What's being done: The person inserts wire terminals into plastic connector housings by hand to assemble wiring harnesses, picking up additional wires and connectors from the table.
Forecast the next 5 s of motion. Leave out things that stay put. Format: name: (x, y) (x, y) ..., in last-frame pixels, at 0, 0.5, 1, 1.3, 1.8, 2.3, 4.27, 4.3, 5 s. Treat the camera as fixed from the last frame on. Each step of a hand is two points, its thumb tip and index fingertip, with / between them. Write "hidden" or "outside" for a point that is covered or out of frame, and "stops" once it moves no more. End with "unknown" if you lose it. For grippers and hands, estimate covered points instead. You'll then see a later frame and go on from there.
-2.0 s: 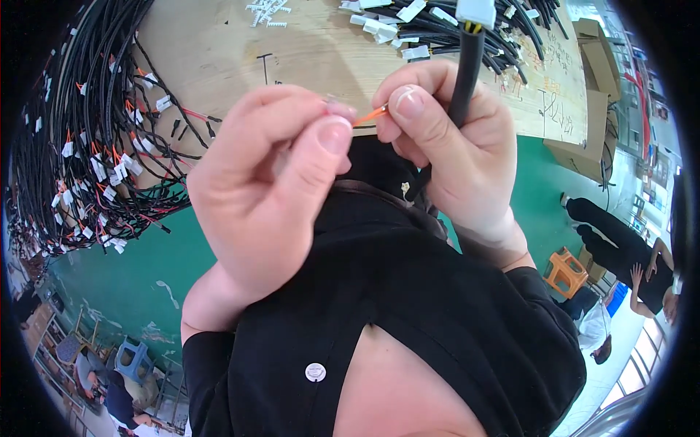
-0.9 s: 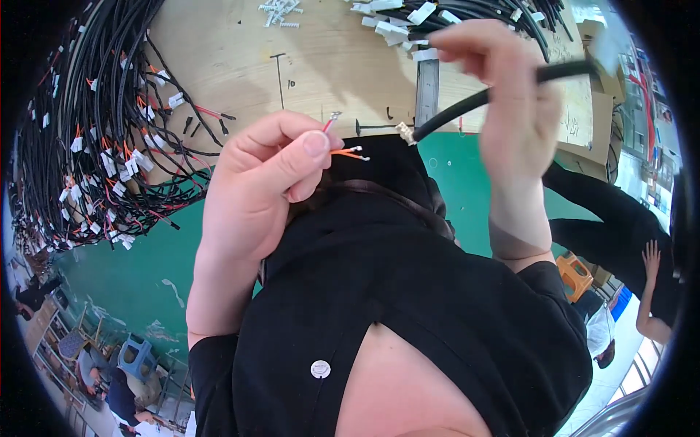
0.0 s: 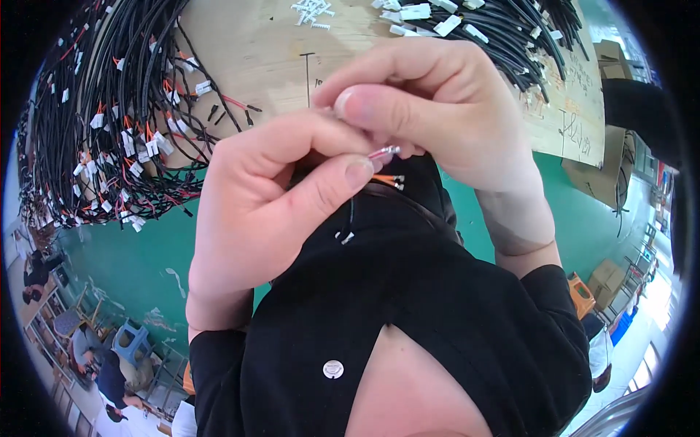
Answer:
short black cable with white connectors: (412, 127) (350, 139) (342, 121) (337, 111) (330, 96) (283, 85) (309, 111) stops
cable with red and orange terminal wires: (375, 172) (345, 165) (339, 150) (335, 151) (335, 147) (311, 124) (331, 125) (330, 125) (335, 121)
left hand: (366, 171)/(360, 170) (325, 162)/(333, 164) (323, 152)/(333, 142) (317, 148)/(330, 145) (316, 148)/(320, 137) (298, 125)/(296, 118) (324, 135)/(315, 125) (325, 135)/(316, 126) (316, 141)/(322, 131)
right hand: (357, 91)/(324, 90) (378, 134)/(346, 118) (370, 129)/(349, 124) (366, 134)/(349, 124) (385, 87)/(351, 75) (355, 84)/(333, 88) (351, 113)/(337, 107) (351, 115)/(337, 109) (358, 96)/(338, 96)

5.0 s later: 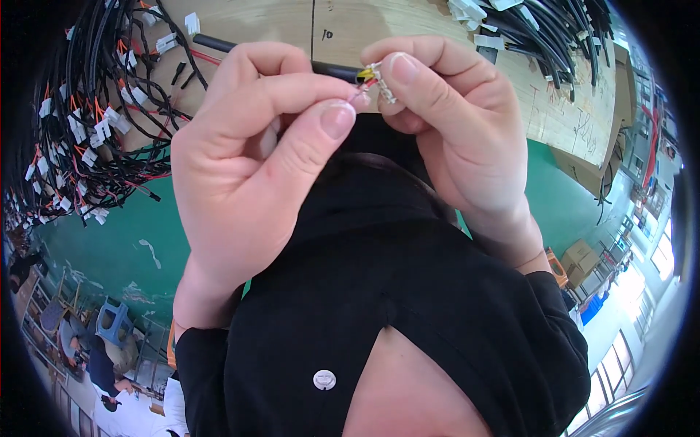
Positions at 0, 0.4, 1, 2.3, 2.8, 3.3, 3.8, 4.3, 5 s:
short black cable with white connectors: (326, 69) (346, 87) (345, 86) (333, 67) (335, 65) (298, 77) (287, 62) (273, 48) (289, 42)
cable with red and orange terminal wires: (361, 92) (363, 105) (360, 103) (370, 92) (345, 90) (357, 125) (346, 108) (347, 98) (360, 116)
left hand: (330, 118)/(339, 104) (319, 124)/(329, 116) (329, 122)/(326, 114) (349, 109)/(354, 95) (349, 104)/(352, 79) (339, 125)/(365, 136) (336, 123)/(357, 111) (332, 105)/(345, 88) (330, 101)/(344, 84)
right hand: (400, 62)/(366, 56) (396, 69)/(360, 68) (390, 77)/(358, 74) (391, 76)/(369, 64) (392, 53)/(377, 41) (385, 116)/(356, 89) (419, 109)/(402, 98) (412, 97)/(394, 103) (406, 112)/(410, 106)

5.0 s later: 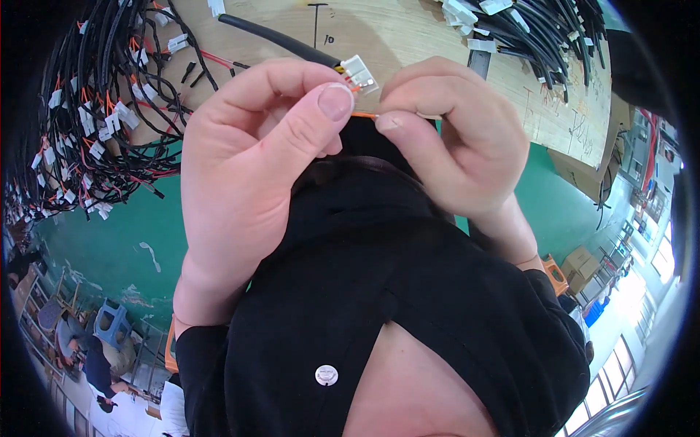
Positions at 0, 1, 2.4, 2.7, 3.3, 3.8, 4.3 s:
short black cable with white connectors: (293, 45) (331, 73) hidden (290, 39) (378, 38) (433, 100) (417, 48)
cable with red and orange terminal wires: (357, 111) (363, 108) hidden hidden hidden (462, 83) (423, 83)
left hand: (329, 97)/(342, 83) (332, 115)/(335, 107) (370, 79)/(362, 68) (348, 67)/(350, 67) (346, 84)/(361, 95) (411, 132)/(437, 116) (389, 119)/(395, 82)
right hand: (399, 108)/(402, 103) (388, 59)/(371, 98) (390, 68)/(373, 82) (355, 64)/(360, 77) (362, 52)/(379, 88) (486, 66)/(484, 90) (510, 61)/(439, 92)

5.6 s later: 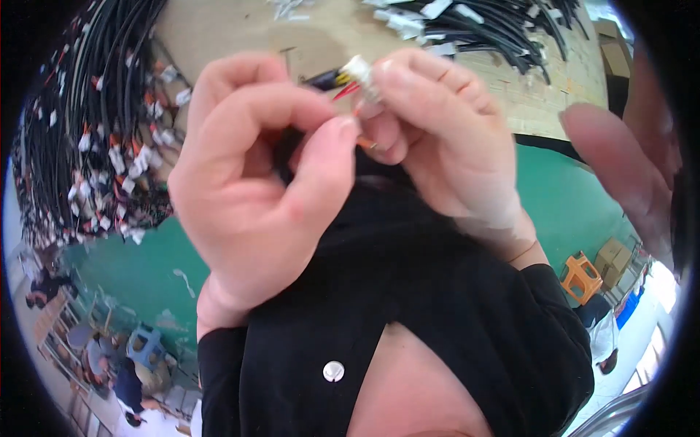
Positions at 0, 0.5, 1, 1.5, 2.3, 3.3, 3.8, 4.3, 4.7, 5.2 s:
short black cable with white connectors: (325, 80) (322, 103) (339, 143) (293, 157) (327, 107) (325, 120) (340, 142) (336, 145) (326, 152) (331, 147)
cable with red and orange terminal wires: (354, 111) (344, 131) (344, 172) (309, 196) (351, 140) (345, 150) (362, 173) (360, 174) (347, 176) (347, 169)
left hand: (324, 134)/(322, 125) (325, 140)/(318, 135) (318, 186)/(310, 187) (271, 205)/(295, 175) (333, 163)/(322, 137) (317, 162)/(324, 152) (347, 187)/(333, 176) (341, 183)/(333, 174) (334, 184)/(317, 179) (328, 182)/(313, 179)
right hand: (408, 66)/(377, 92) (377, 96)/(364, 118) (378, 138)/(363, 149) (363, 189)/(348, 181) (400, 127)/(380, 131) (408, 105)/(359, 123) (390, 107)/(375, 141) (382, 118)/(383, 151) (368, 128)/(376, 160) (364, 132)/(375, 158)

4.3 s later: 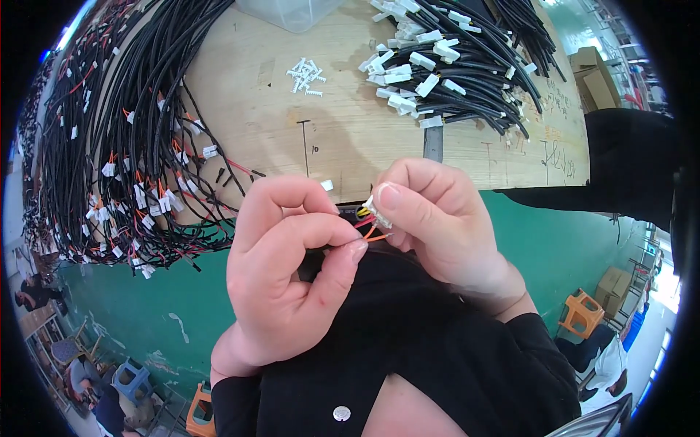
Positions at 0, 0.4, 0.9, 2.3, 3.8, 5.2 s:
short black cable with white connectors: (349, 211) (340, 217) (344, 212) (348, 213) (327, 214) (327, 216)
cable with red and orange terminal wires: (366, 234) (356, 235) (356, 230) (361, 232) (347, 235) (337, 245)
left hand: (351, 241)/(347, 233) (346, 242)/(334, 237) (339, 240)/(331, 237) (350, 232)/(342, 227) (338, 235)/(321, 231) (325, 254)/(332, 227)
right hand: (384, 191)/(384, 216) (373, 198)/(378, 223) (370, 201)/(377, 221) (372, 215)/(375, 225) (368, 210)/(359, 230) (377, 187)/(370, 225)

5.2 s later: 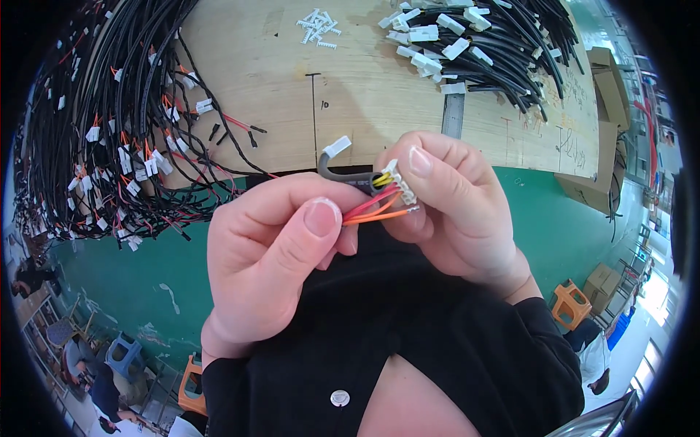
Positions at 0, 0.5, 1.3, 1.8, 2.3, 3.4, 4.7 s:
short black cable with white connectors: (345, 178) (334, 179) (316, 164) (329, 154) (335, 150) (333, 146) (338, 160)
cable with red and orange terminal wires: (357, 214) (348, 215) (334, 185) (358, 169) (361, 175) (356, 167) (350, 180)
left hand: (343, 225)/(351, 191) (366, 235)/(376, 235) (328, 212)/(329, 198) (338, 187)/(339, 169) (345, 194)/(344, 180) (356, 196)/(345, 178) (318, 195)/(314, 183)
right hand: (410, 146)/(395, 192) (406, 148)/(393, 187) (386, 146)/(374, 177) (385, 145)/(377, 156) (377, 156)/(379, 164) (394, 134)/(387, 161) (382, 133)/(376, 170)

